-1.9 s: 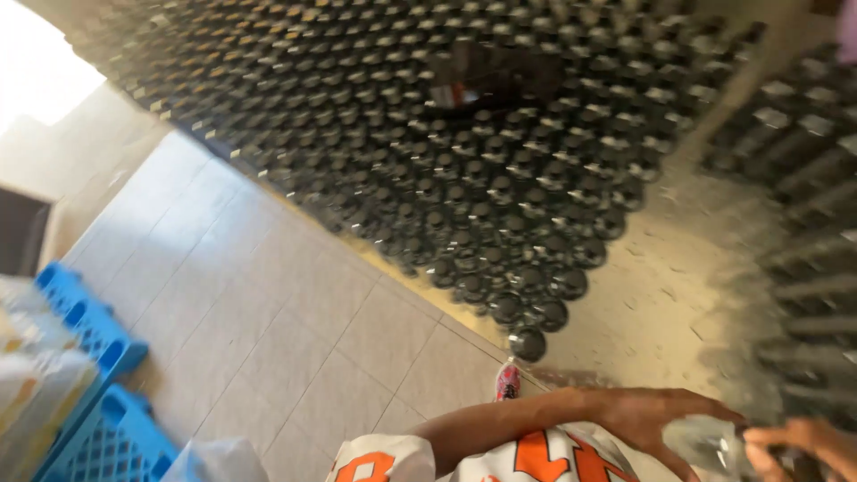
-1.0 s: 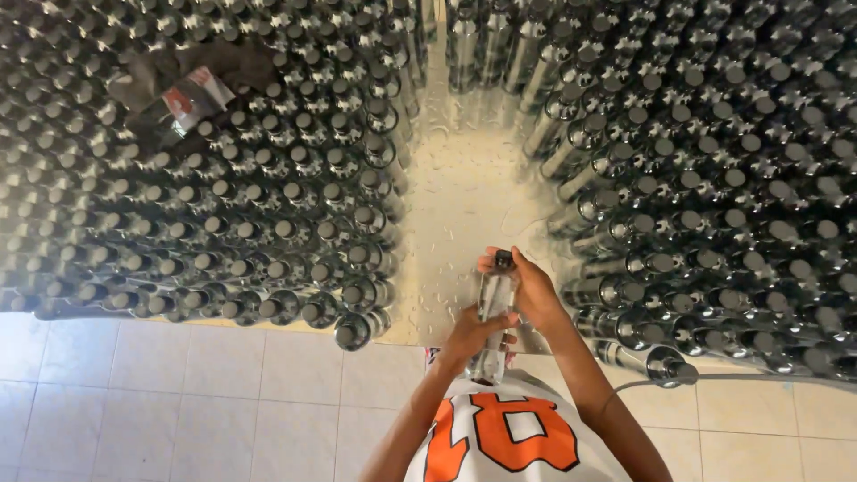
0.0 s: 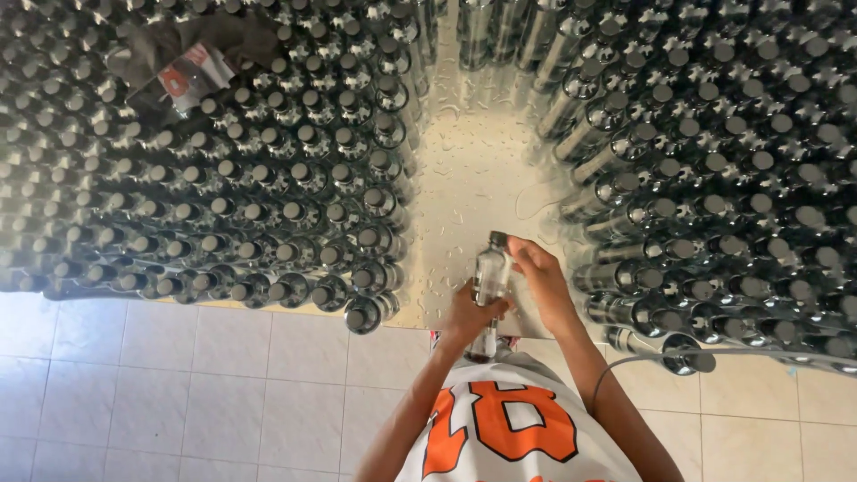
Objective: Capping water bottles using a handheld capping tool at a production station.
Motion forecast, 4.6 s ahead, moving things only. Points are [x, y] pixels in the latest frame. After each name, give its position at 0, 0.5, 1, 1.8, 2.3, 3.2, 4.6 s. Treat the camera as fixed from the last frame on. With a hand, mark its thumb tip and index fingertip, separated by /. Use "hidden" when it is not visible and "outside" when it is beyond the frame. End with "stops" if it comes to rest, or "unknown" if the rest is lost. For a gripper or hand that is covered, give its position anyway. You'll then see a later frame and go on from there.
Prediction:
clear water bottle with black cap: [487, 295] [497, 311] [486, 305] [490, 304] [487, 315] [490, 296] [454, 107]
left hand: [509, 302]/[496, 293] [512, 308]/[516, 319] [512, 319]/[502, 303] [508, 322]/[503, 308] [496, 309]/[511, 325] [485, 312]/[478, 293] [465, 330]/[456, 293]
right hand: [516, 247]/[507, 239] [536, 224]/[480, 229] [518, 242]/[496, 243] [527, 249]/[509, 258] [543, 245]/[504, 246] [523, 256]/[507, 262] [438, 112]/[457, 83]

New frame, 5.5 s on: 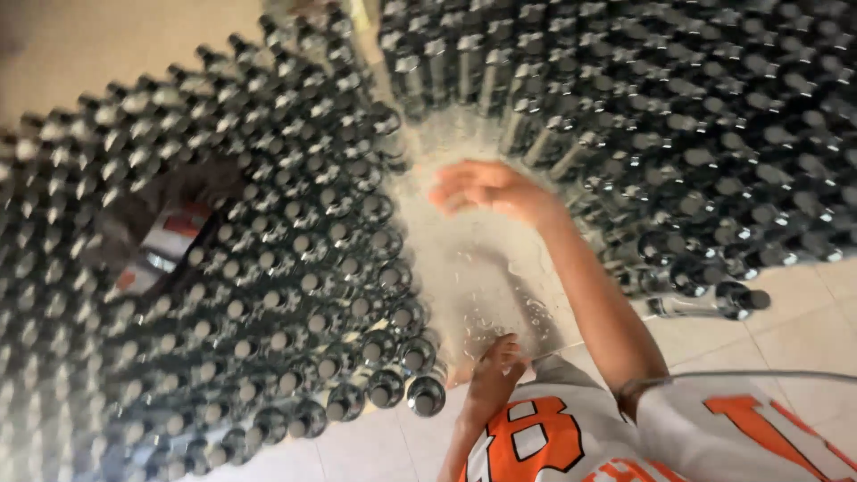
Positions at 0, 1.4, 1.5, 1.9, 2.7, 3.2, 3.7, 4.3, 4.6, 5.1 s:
clear water bottle with black cap: hidden [565, 332] [557, 321] [519, 319] [520, 321] [518, 317] [527, 327] [518, 318] [530, 328] [527, 321]
left hand: [522, 362]/[515, 336] [579, 373]/[546, 298] [572, 369]/[546, 315] [543, 321]/[531, 317] [543, 317]/[534, 316] [542, 321]/[536, 313] [537, 328]/[557, 327] [541, 326]/[515, 315] [548, 332]/[553, 332] [556, 330]/[539, 320]
right hand: [475, 195]/[436, 176] [579, 339]/[579, 315] [566, 323]/[560, 297] [526, 243]/[493, 259] [511, 251]/[488, 262] [511, 243]/[488, 256] [535, 231]/[487, 254] [512, 261]/[498, 271] [544, 239]/[500, 254] [530, 252]/[512, 267]

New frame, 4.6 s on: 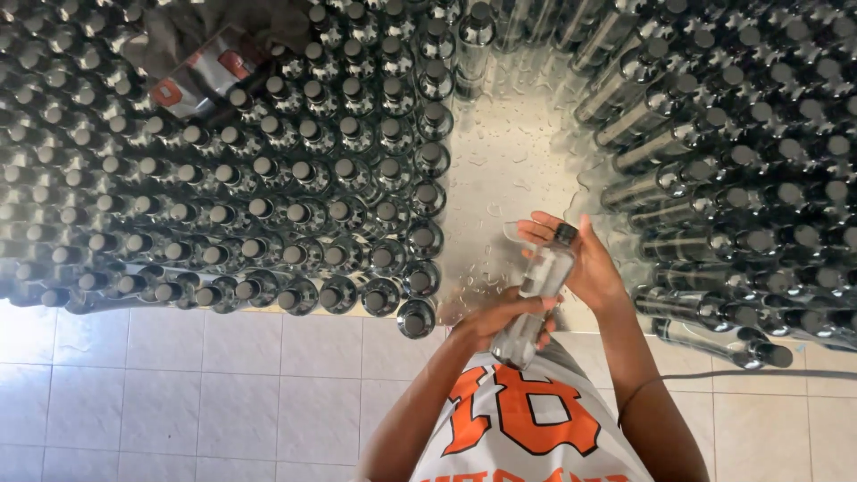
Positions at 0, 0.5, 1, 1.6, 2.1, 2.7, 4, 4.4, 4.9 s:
clear water bottle with black cap: [536, 295] [531, 289] [530, 299] [506, 297] [515, 290] [546, 290] [503, 181] [491, 93] [479, 78]
left hand: [553, 304]/[556, 307] [558, 307]/[543, 292] [540, 294]/[553, 313] [518, 311]/[520, 284] [523, 286]/[545, 291] [562, 306]/[560, 297] [531, 301]/[506, 254] [528, 319]/[509, 275] [527, 321]/[514, 283]
right hand: [588, 215]/[534, 215] [564, 225]/[538, 233] [576, 221]/[536, 224] [528, 215]/[502, 229] [534, 206]/[501, 214] [573, 228]/[564, 240] [495, 191]/[519, 151] [474, 110]/[516, 66] [464, 101]/[502, 50]

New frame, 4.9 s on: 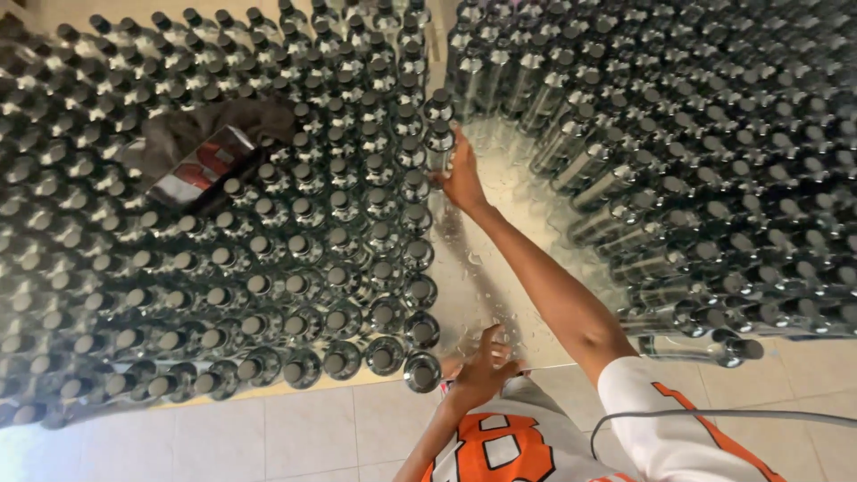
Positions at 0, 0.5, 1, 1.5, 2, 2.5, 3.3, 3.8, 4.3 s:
clear water bottle with black cap: hidden hidden hidden [632, 224] [617, 224] [608, 223] [577, 339] [574, 348] [541, 320]
left hand: [521, 360]/[502, 326] [538, 363]/[522, 331] [544, 378]/[532, 343] [535, 378]/[529, 354] [535, 375]/[529, 354] [539, 372]/[533, 351] [595, 376]/[567, 303] [605, 340]/[584, 330] [559, 309]/[567, 317]
right hand: [429, 170]/[455, 126] [543, 193]/[524, 202] [591, 236]/[581, 231] [686, 246]/[660, 297] [581, 240]/[594, 218] [612, 214]/[637, 203] [589, 347]/[582, 325] [559, 287]/[547, 287] [535, 257]/[518, 264]

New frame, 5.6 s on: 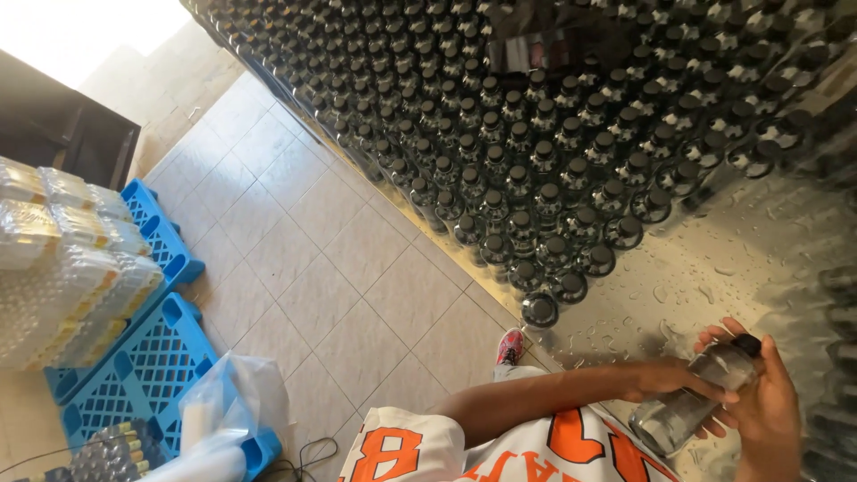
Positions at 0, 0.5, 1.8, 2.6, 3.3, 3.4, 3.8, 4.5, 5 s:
clear water bottle with black cap: [694, 395] [696, 394] [711, 401] [681, 379] [696, 406] [698, 405] [696, 392] [687, 388] [701, 401]
left hand: [733, 399]/[736, 408] [728, 392]/[730, 408] [738, 426]/[742, 426] [690, 413]/[683, 375] [729, 418]/[720, 427] [729, 417]/[719, 431] [725, 403]/[719, 420] [711, 415]/[714, 399] [730, 403]/[738, 426]
right hand: [769, 337]/[726, 322] [788, 344]/[733, 324] [835, 371]/[766, 338] [754, 351]/[718, 357] [749, 360]/[727, 344] [756, 358]/[739, 345] [767, 347]/[735, 336] [766, 351]/[736, 350] [810, 373]/[753, 341]

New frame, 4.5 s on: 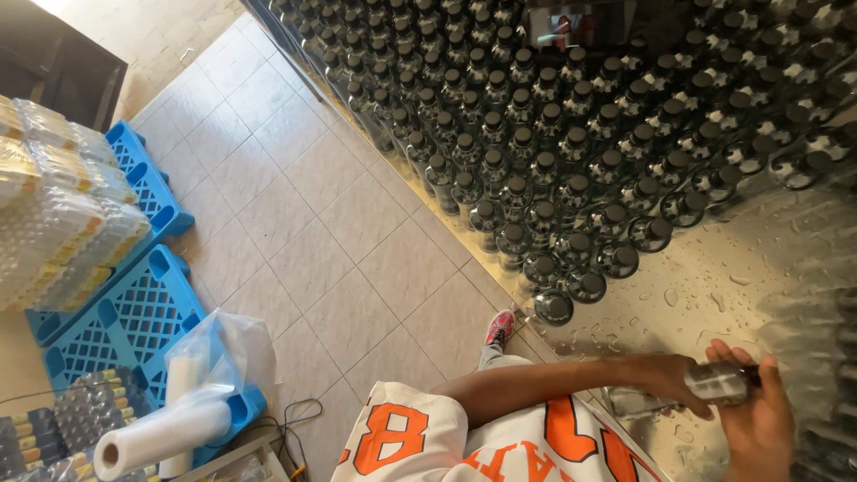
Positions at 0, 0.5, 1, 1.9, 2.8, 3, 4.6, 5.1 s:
clear water bottle with black cap: [686, 390] [701, 404] [672, 395] [692, 398] [692, 355] [732, 325] [796, 200] hidden
left hand: [708, 418]/[710, 402] [733, 410]/[735, 431] [700, 418]/[693, 412] [710, 427]/[706, 414] [680, 378]/[706, 338] [700, 364]/[707, 301] [705, 413]/[691, 419] outside
right hand: [772, 360]/[739, 357] [817, 387]/[760, 350] [761, 367]/[727, 364] [783, 387]/[747, 380] [724, 358]/[757, 352] [708, 318]/[776, 311] [734, 367]/[743, 354] [832, 442]/outside

